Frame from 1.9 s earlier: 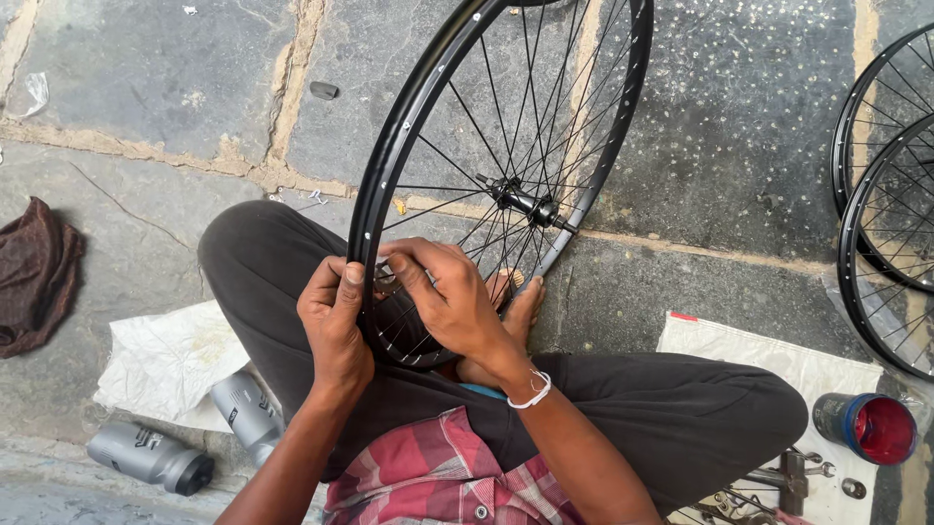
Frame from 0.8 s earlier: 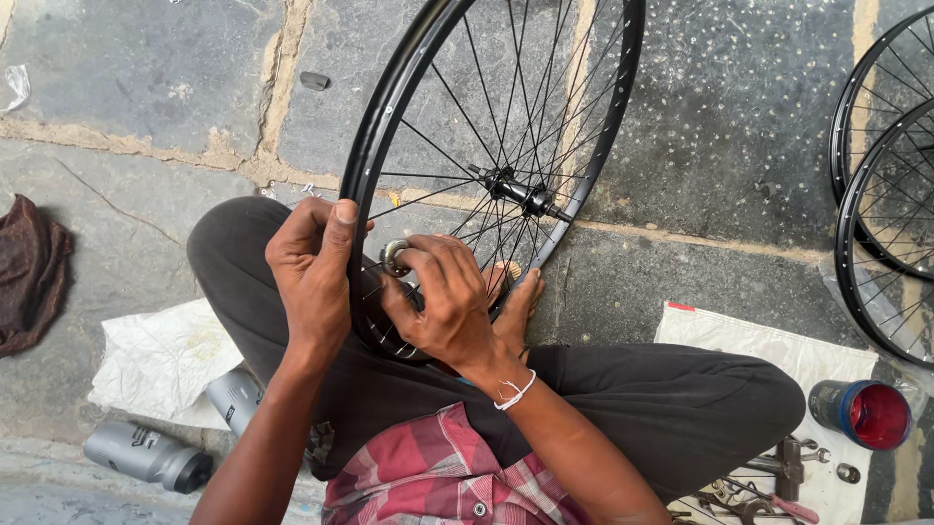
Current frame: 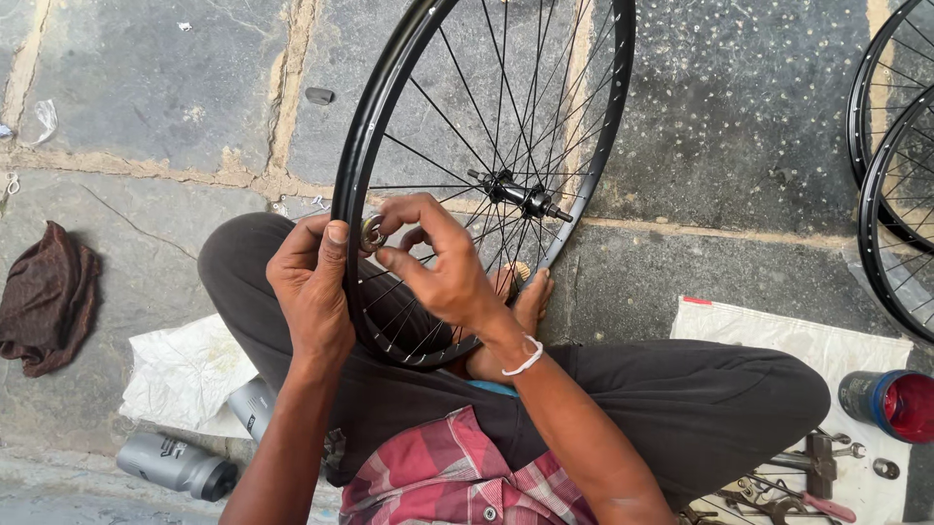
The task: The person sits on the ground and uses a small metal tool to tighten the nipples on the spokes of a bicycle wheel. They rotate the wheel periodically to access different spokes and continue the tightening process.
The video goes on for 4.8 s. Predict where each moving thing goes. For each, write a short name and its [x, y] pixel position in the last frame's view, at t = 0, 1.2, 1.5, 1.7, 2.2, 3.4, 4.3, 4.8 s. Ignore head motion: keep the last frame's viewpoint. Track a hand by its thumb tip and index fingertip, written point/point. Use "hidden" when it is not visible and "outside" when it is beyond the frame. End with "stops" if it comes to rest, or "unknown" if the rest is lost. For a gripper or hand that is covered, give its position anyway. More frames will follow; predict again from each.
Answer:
black spoked bicycle wheel: [508, 187] [492, 210] [502, 189] [507, 194] [503, 191] [502, 191] [484, 193] [510, 184]
small round metal spoke wrench: [372, 232] [425, 228] [389, 249] [387, 253] [384, 255] [374, 260] [413, 237] [391, 260]
left hand: [339, 227]/[353, 226] [344, 189]/[371, 227] [353, 255]/[365, 257] [360, 250]/[370, 255] [361, 249]/[378, 249] [343, 252]/[358, 258] [315, 175]/[341, 224] [344, 248]/[357, 248]
right hand: [383, 255]/[387, 230] [416, 243]/[433, 221] [403, 297]/[391, 232] [403, 275]/[391, 235] [385, 269]/[392, 233] [396, 277]/[390, 255] [402, 256]/[424, 229] [401, 269]/[392, 238]

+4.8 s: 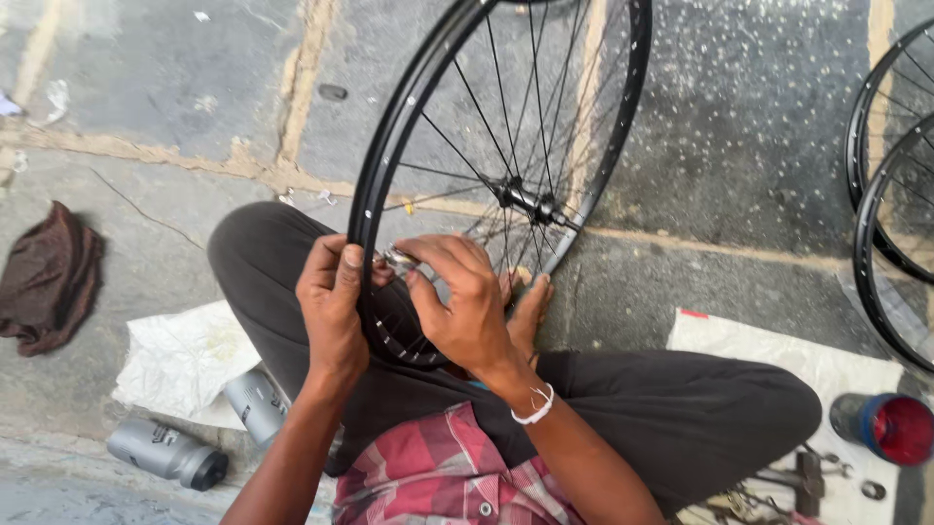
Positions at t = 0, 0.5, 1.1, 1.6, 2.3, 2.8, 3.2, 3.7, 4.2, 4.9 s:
black spoked bicycle wheel: [518, 194] [520, 196] [516, 207] [516, 194] [517, 202] [510, 216] [501, 191] [512, 202] stops
small round metal spoke wrench: [398, 261] [386, 261] [390, 272] [394, 239] [372, 249] [389, 252] [384, 254] [387, 255] [385, 262] [391, 265]
left hand: [352, 247]/[365, 248] [354, 257]/[368, 251] [353, 235]/[379, 252] [338, 243]/[355, 268] [337, 252]/[351, 250] [321, 220]/[358, 243] [344, 248]/[363, 270] [354, 250]/[371, 247] [355, 250]/[372, 250] [360, 273]/[372, 288]
right hand: [408, 270]/[400, 240] [394, 285]/[396, 263] [392, 289]/[395, 266] [395, 266]/[392, 228] [382, 283]/[370, 224] [384, 274]/[393, 254] [402, 284]/[393, 240] [394, 282]/[396, 263] [391, 261]/[387, 244] [406, 305]/[400, 256]

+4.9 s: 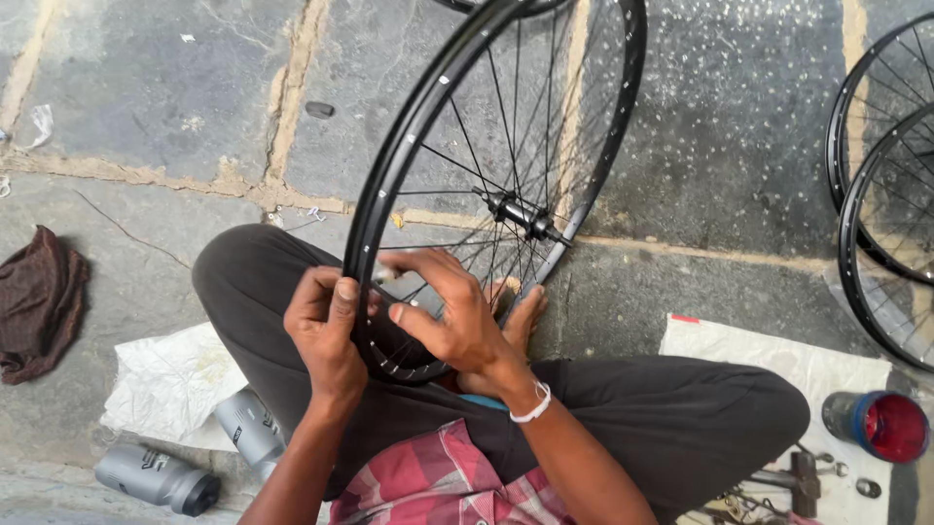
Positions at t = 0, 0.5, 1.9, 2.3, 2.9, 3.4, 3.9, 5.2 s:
black spoked bicycle wheel: [511, 209] [522, 204] [515, 209] [516, 205] [519, 212] [530, 216] [510, 221] [518, 208]
small round metal spoke wrench: [384, 273] [385, 277] [392, 272] [384, 267] [390, 255] [393, 263] [412, 238] [386, 279]
left hand: [353, 282]/[366, 296] [352, 275]/[359, 265] [351, 268]/[369, 268] [349, 258]/[363, 258] [353, 265]/[367, 286] [358, 263]/[369, 254] [346, 200]/[383, 234] [356, 268]/[371, 265]
right hand: [401, 312]/[393, 263] [394, 281]/[396, 260] [382, 286]/[403, 253] [378, 295]/[392, 268] [403, 301]/[395, 239] [398, 266]/[397, 211] [405, 252]/[417, 230] [388, 280]/[393, 262]

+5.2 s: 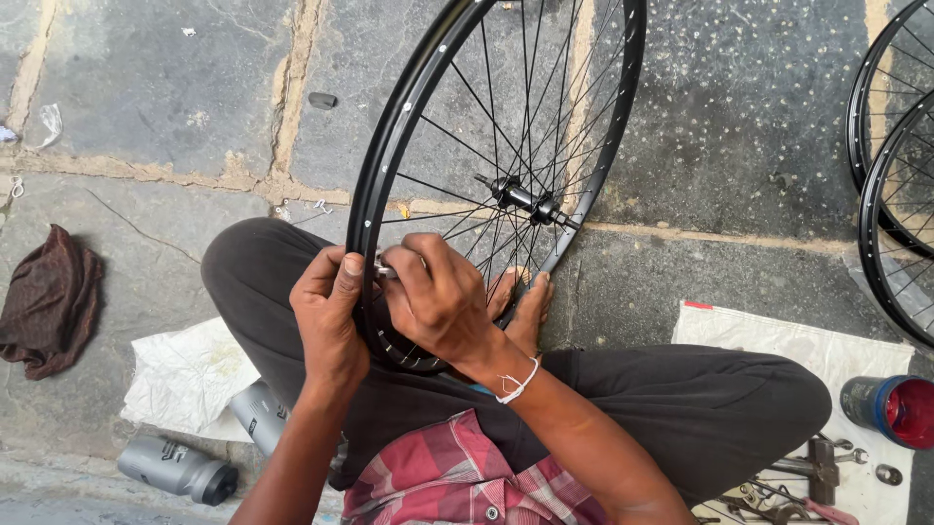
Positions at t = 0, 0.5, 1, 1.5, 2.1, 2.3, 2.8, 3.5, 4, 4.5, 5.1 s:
small round metal spoke wrench: [384, 268] [414, 227] [376, 258] [382, 254] [392, 266] [390, 262] [380, 250] [387, 267] [388, 263] [395, 249] [384, 263]
left hand: [354, 258]/[369, 255] [343, 238]/[369, 271] [344, 257]/[360, 255] [337, 237]/[357, 236] [359, 261]/[370, 271] [359, 259]/[372, 258] [341, 240]/[354, 242] [356, 258]/[367, 260] [359, 260]/[370, 251] [342, 217]/[364, 240] [356, 255]/[367, 261]
right hand: [386, 270]/[390, 252] [408, 247]/[418, 211] [380, 274]/[394, 244] [377, 278]/[390, 253] [398, 307]/[397, 246] [400, 291]/[408, 267] [375, 277]/[387, 253] [395, 293]/[380, 243] [391, 270]/[394, 228] [389, 271]/[394, 247] [398, 283]/[387, 246]

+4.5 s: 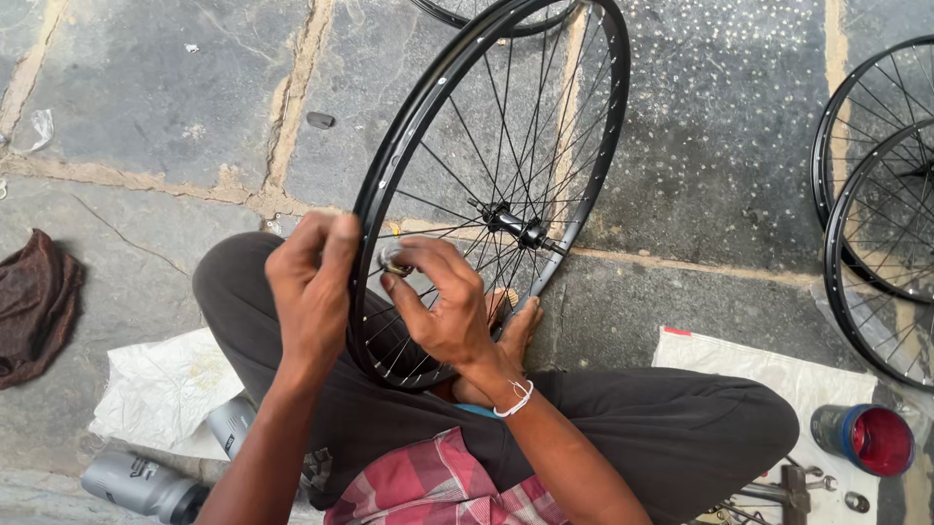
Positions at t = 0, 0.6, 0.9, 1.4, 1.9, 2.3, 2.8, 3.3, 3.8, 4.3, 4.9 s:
small round metal spoke wrench: [394, 260] [385, 274] [393, 272] [388, 274] [392, 274] [420, 254] [390, 267] [378, 269] [383, 273] [386, 269] [400, 287]
left hand: [345, 227]/[364, 250] [355, 264]/[364, 271] [359, 266]/[371, 269] [356, 262]/[369, 272] [354, 258]/[366, 260] [364, 261]/[381, 293] [354, 269]/[361, 276] [348, 267]/[358, 277] [352, 270]/[364, 269] [356, 260]/[364, 255] [365, 275]/[378, 299]
right hand: [387, 281]/[393, 258] [398, 294]/[388, 256] [392, 276]/[393, 237] [390, 283]/[408, 264] [388, 292]/[395, 268] [412, 271]/[422, 241] [400, 278]/[395, 250] [391, 265]/[384, 247] [386, 292]/[398, 261] [386, 269]/[389, 250] [411, 315]/[410, 278]

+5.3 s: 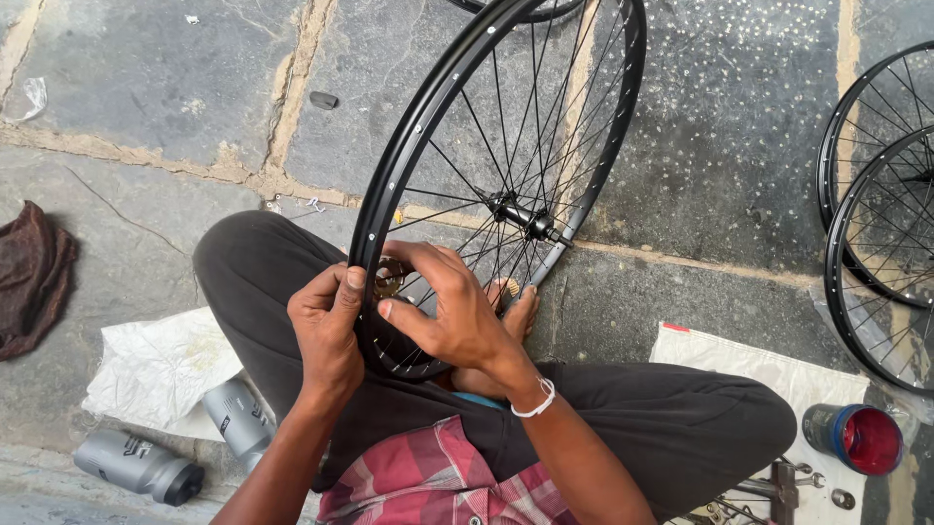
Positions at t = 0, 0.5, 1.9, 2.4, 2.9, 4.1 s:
small round metal spoke wrench: [390, 274] [387, 280] [376, 254] [371, 259] [384, 261] [400, 234]
left hand: [357, 275]/[373, 289] [355, 267]/[377, 266] [342, 252]/[350, 260] [342, 251]/[349, 259] [354, 253]/[357, 249] outside/[448, 462]
right hand: [388, 308]/[389, 251] [393, 278]/[400, 262] [390, 261]/[380, 241] [384, 262]/[372, 244] [376, 274]/[367, 245] [386, 257]/[403, 234]

